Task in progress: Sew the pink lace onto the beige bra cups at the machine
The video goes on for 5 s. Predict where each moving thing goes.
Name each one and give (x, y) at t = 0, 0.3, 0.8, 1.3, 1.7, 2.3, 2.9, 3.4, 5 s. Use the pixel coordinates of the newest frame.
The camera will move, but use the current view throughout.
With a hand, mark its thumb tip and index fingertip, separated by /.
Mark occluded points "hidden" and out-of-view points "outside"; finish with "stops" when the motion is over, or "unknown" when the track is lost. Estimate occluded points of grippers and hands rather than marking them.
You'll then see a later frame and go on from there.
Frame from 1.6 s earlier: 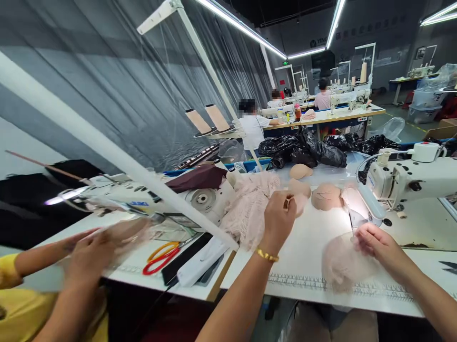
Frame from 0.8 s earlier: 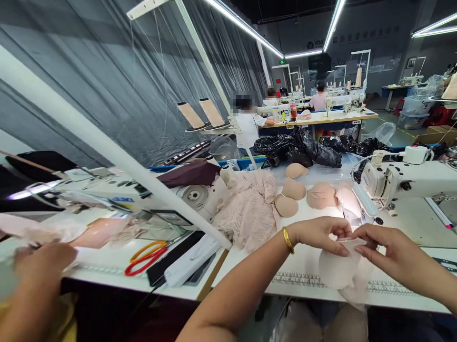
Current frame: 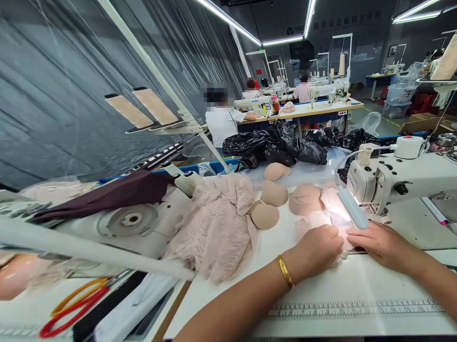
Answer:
beige bra cup: (319, 226) (321, 225) (322, 225) (321, 220) (324, 214) (322, 208) (340, 274) (354, 278) (350, 250)
pink lace piece: (314, 226) (314, 226) (314, 226) (316, 220) (351, 238) (330, 208) (329, 269) (342, 277) (359, 265)
left hand: (337, 247)/(332, 253) (342, 248)/(339, 249) (346, 249)/(343, 249) (349, 238)/(345, 240) (347, 231)/(345, 235) (339, 226)/(344, 225) (316, 252)/(320, 247) (334, 270)/(337, 257) (334, 259)/(342, 267)
right hand: (361, 242)/(348, 246) (366, 247)/(353, 253) (370, 246)/(356, 251) (366, 236)/(360, 241) (367, 232)/(361, 237) (362, 233)/(358, 237) (361, 298)/(359, 267) (372, 281)/(370, 245) (371, 233)/(358, 243)

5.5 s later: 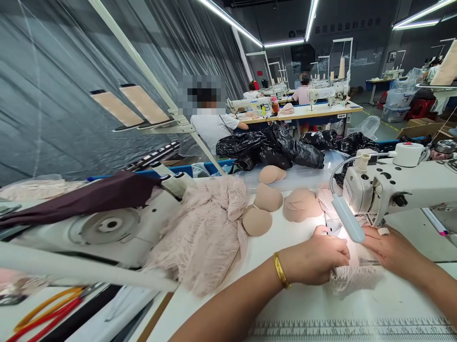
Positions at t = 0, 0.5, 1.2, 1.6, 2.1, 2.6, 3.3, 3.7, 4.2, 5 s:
beige bra cup: (347, 258) (347, 256) (344, 243) (344, 241) (345, 233) (341, 230) (349, 248) (353, 248) (352, 245) (350, 243)
pink lace piece: (355, 273) (353, 271) (350, 260) (350, 258) (356, 249) (355, 248) (351, 255) (353, 252) (351, 249) (348, 248)
left hand: (332, 269)/(339, 277) (330, 267)/(338, 274) (324, 250)/(330, 258) (324, 245)/(328, 254) unknown

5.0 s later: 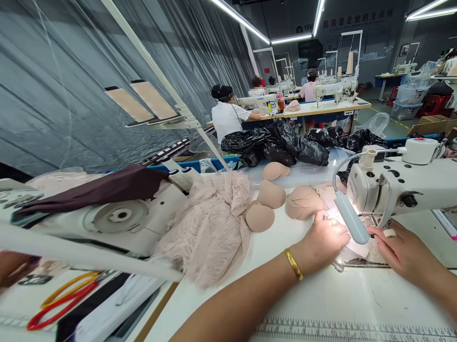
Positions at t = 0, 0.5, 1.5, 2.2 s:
beige bra cup: (353, 243) (340, 222) (318, 171) (318, 224)
pink lace piece: (351, 249) (342, 226) (321, 175) (307, 229)
left hand: (341, 239)/(346, 241) (347, 252)/(343, 259) (309, 165)/(312, 172) (348, 243)/(350, 246)
right hand: (380, 240)/(367, 237) (374, 251)/(364, 258) (371, 244)/(369, 253) (371, 244)/(368, 253)

